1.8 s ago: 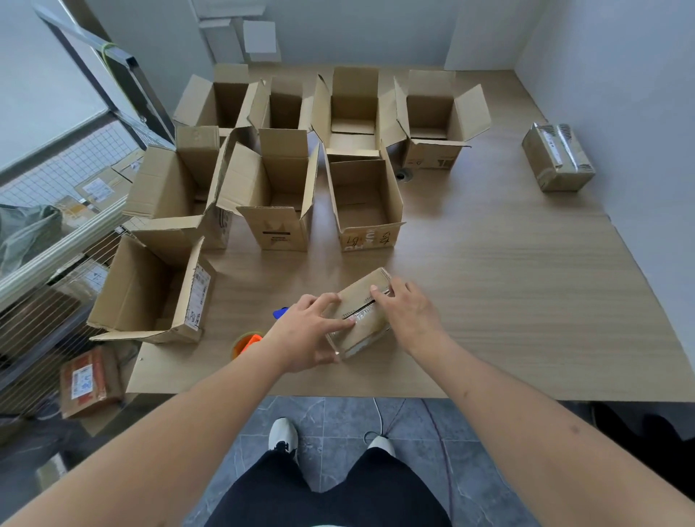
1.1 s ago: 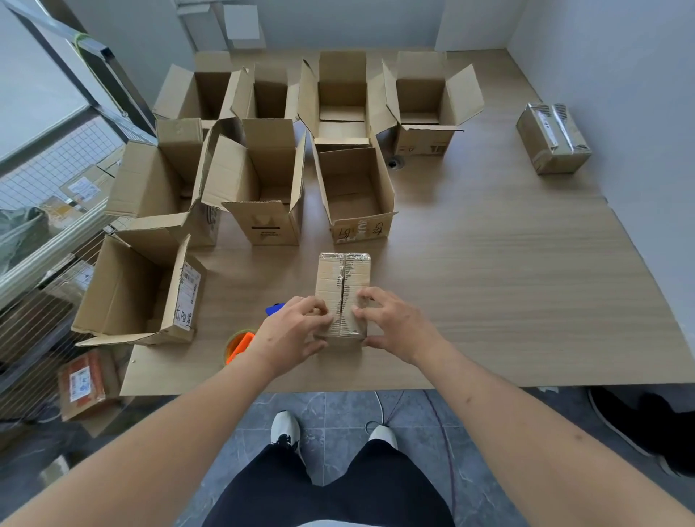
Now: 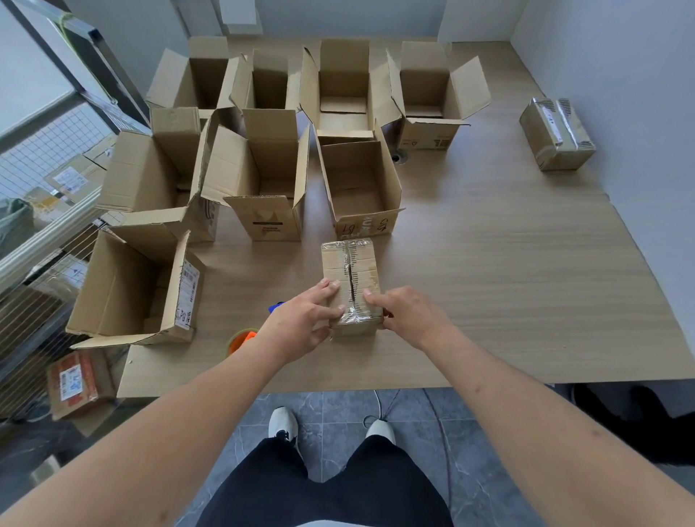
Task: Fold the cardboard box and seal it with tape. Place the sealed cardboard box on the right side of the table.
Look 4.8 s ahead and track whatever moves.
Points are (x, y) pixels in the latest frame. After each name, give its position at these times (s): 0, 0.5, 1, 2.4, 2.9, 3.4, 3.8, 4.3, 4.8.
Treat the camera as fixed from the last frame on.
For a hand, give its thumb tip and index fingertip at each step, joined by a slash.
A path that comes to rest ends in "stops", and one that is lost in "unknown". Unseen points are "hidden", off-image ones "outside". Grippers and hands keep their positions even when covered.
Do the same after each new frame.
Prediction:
small taped cardboard box: (352, 286) (352, 285) (355, 284) (537, 242) (572, 232) (577, 227) (574, 221) (550, 205) (566, 195)
left hand: (330, 333)/(345, 310) (327, 331)/(342, 294) (289, 290)/(300, 257) (555, 250)/(557, 196) (598, 194)/(600, 160) (623, 183)/(615, 161) (630, 185)/(616, 169) (593, 183)/(581, 166) (593, 164)/(582, 153)
right hand: (382, 321)/(364, 292) (342, 317)/(363, 283) (315, 315)/(342, 255) (598, 304)/(662, 224) (636, 231)/(684, 181) (658, 208)/(680, 171) (651, 201)/(661, 169) (603, 187)/(613, 161) (630, 161)/(619, 147)

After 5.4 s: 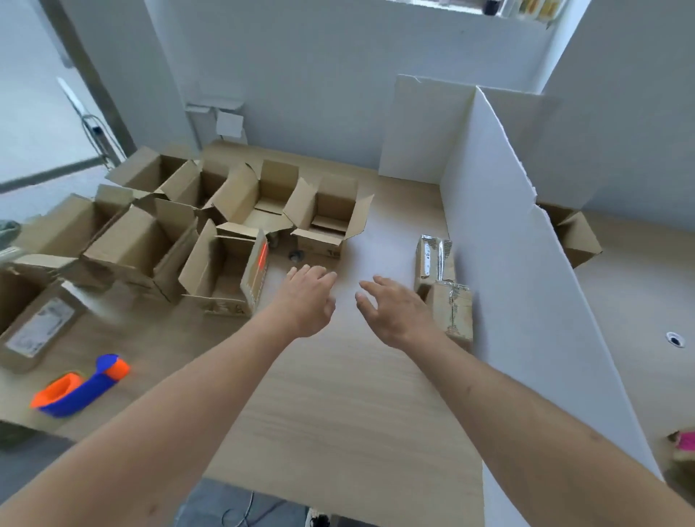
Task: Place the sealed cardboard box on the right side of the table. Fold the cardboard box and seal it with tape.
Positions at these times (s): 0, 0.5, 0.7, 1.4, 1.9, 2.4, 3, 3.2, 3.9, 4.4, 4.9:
cardboard box with white label: (30, 315) (30, 315) (30, 315) (30, 315) (17, 315) (8, 322) outside outside (92, 332) (156, 363) (150, 360)
left hand: (332, 296)/(332, 276) (137, 324)/(138, 299) (32, 337)/(37, 309) outside outside outside outside outside (26, 323)/(30, 305) (114, 388)/(135, 344) (129, 372)/(134, 351)
right hand: (360, 293)/(363, 282) (165, 314)/(182, 311) (57, 317)/(79, 306) outside/(2, 295) (10, 303)/(24, 300) (2, 318)/(26, 288) outside/(6, 304) outside/(5, 294) (118, 353)/(139, 317) (168, 376)/(196, 355) (158, 349)/(196, 328)

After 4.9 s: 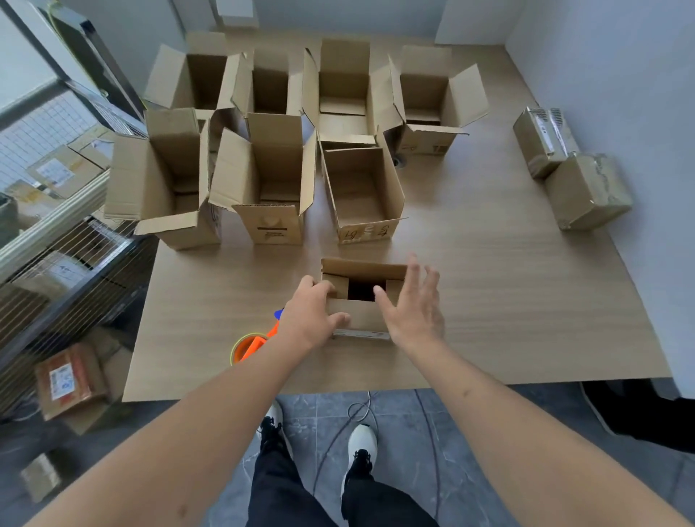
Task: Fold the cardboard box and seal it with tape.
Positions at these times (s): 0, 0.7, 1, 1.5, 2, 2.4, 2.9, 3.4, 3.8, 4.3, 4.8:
cardboard box with white label: (364, 299) (356, 301) (337, 306) (312, 322) stops
blue and orange tape dispenser: (258, 342) (269, 339) (253, 306) (282, 320) (283, 319) (282, 319) (286, 323) (289, 319) (292, 319) (292, 319) (297, 321)
left hand: (351, 316)/(334, 295) (283, 361)/(255, 320) (261, 330)/(230, 286) (251, 342)/(295, 288) (252, 341)/(292, 283) (250, 342)/(291, 286) (302, 338)/(309, 296) (300, 329)/(314, 294) (302, 326)/(318, 293) (303, 330)/(319, 295) (308, 324)/(324, 291)
right hand: (378, 285)/(407, 254) (349, 309)/(359, 278) (357, 311)/(343, 287) (343, 323)/(336, 288) (334, 316)/(311, 301) (324, 312)/(311, 309) (327, 312)/(322, 312) (375, 311)/(371, 313) (375, 310)/(372, 311) (363, 311)/(374, 288) (350, 296)/(345, 279)

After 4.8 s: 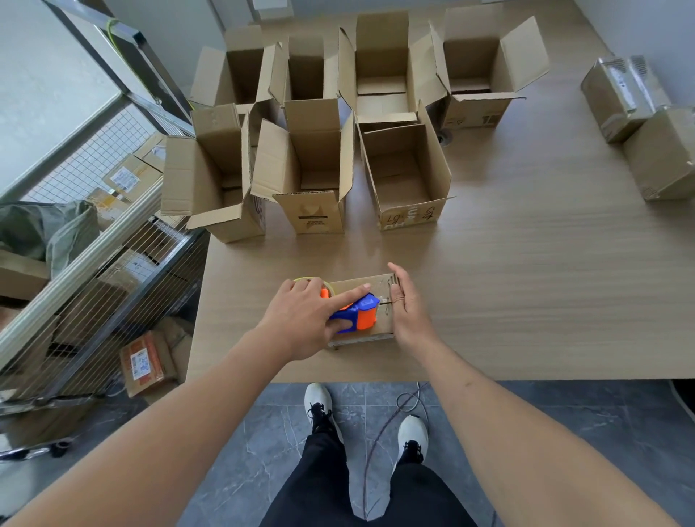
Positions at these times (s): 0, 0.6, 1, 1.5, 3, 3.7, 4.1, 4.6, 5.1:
cardboard box with white label: (356, 310) (347, 309) (333, 302) (326, 299) (311, 287) stops
blue and orange tape dispenser: (340, 309) (245, 322) (257, 316) (262, 322) (231, 323) (255, 350) (266, 355) (226, 336) (242, 327)
left hand: (351, 312)/(366, 278) (257, 310)/(270, 300) (268, 304)/(283, 295) (272, 307)/(280, 309) (223, 337)/(243, 298) (248, 364)/(275, 321) (261, 353)/(282, 312) (230, 333)/(254, 307) (245, 320)/(267, 296)
right hand: (393, 283)/(388, 265) (393, 282)/(384, 268) (346, 294)/(363, 268) (290, 300)/(356, 262) (260, 304)/(257, 298) (289, 322)/(290, 328) (317, 325)/(314, 328) (349, 326)/(342, 325) (341, 322)/(340, 313)

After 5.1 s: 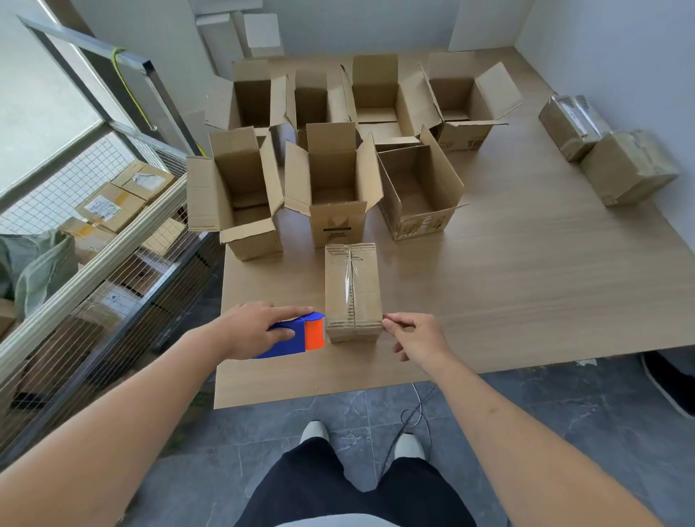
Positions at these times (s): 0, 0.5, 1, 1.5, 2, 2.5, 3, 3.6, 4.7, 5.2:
blue and orange tape dispenser: (290, 335) (306, 337) (290, 347) (297, 344) (288, 328) (276, 316) (277, 323) (292, 338) (277, 346) (287, 332)
left hand: (294, 327)/(312, 302) (309, 328)/(329, 305) (285, 340)/(305, 315) (307, 325)/(314, 325) (291, 320)/(299, 289) (268, 334)/(287, 290) (267, 342)/(287, 300) (280, 353)/(303, 310) (279, 336)/(303, 312) (291, 323)/(314, 304)
right hand: (384, 323)/(382, 315) (350, 328)/(344, 291) (361, 330)/(344, 296) (348, 333)/(339, 295) (359, 345)/(350, 293) (337, 321)/(331, 272) (340, 314)/(328, 303) (330, 318)/(315, 310) (392, 321)/(387, 321) (383, 315)/(380, 311)

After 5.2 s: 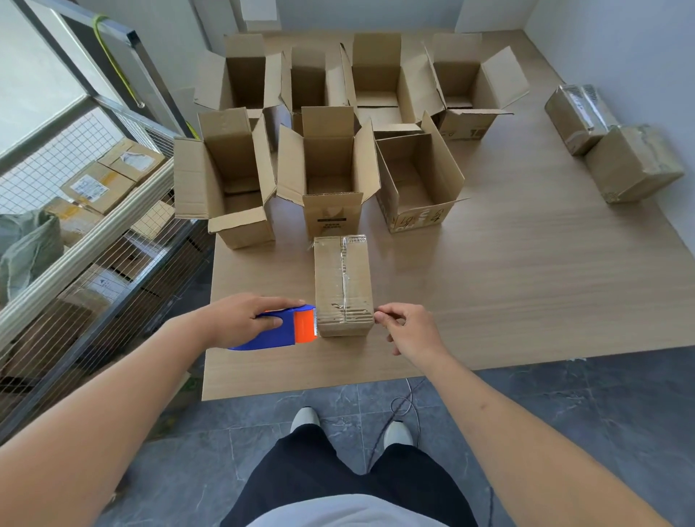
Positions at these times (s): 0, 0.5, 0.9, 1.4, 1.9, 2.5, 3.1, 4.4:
cardboard box with white label: (343, 285) (340, 278) (338, 277) (337, 277) (337, 273) (337, 271) (344, 283) (374, 286)
left hand: (282, 318)/(306, 299) (286, 320)/(309, 301) (267, 331)/(290, 309) (276, 326)/(296, 315) (271, 324)/(284, 306) (297, 330)/(285, 293) (345, 326)/(344, 326) (349, 323)/(382, 298)
right hand: (377, 311)/(374, 307) (337, 320)/(332, 284) (338, 316)/(326, 288) (335, 315)/(323, 287) (322, 323)/(319, 290) (311, 313)/(321, 292) (370, 327)/(353, 300) (380, 325)/(408, 283)

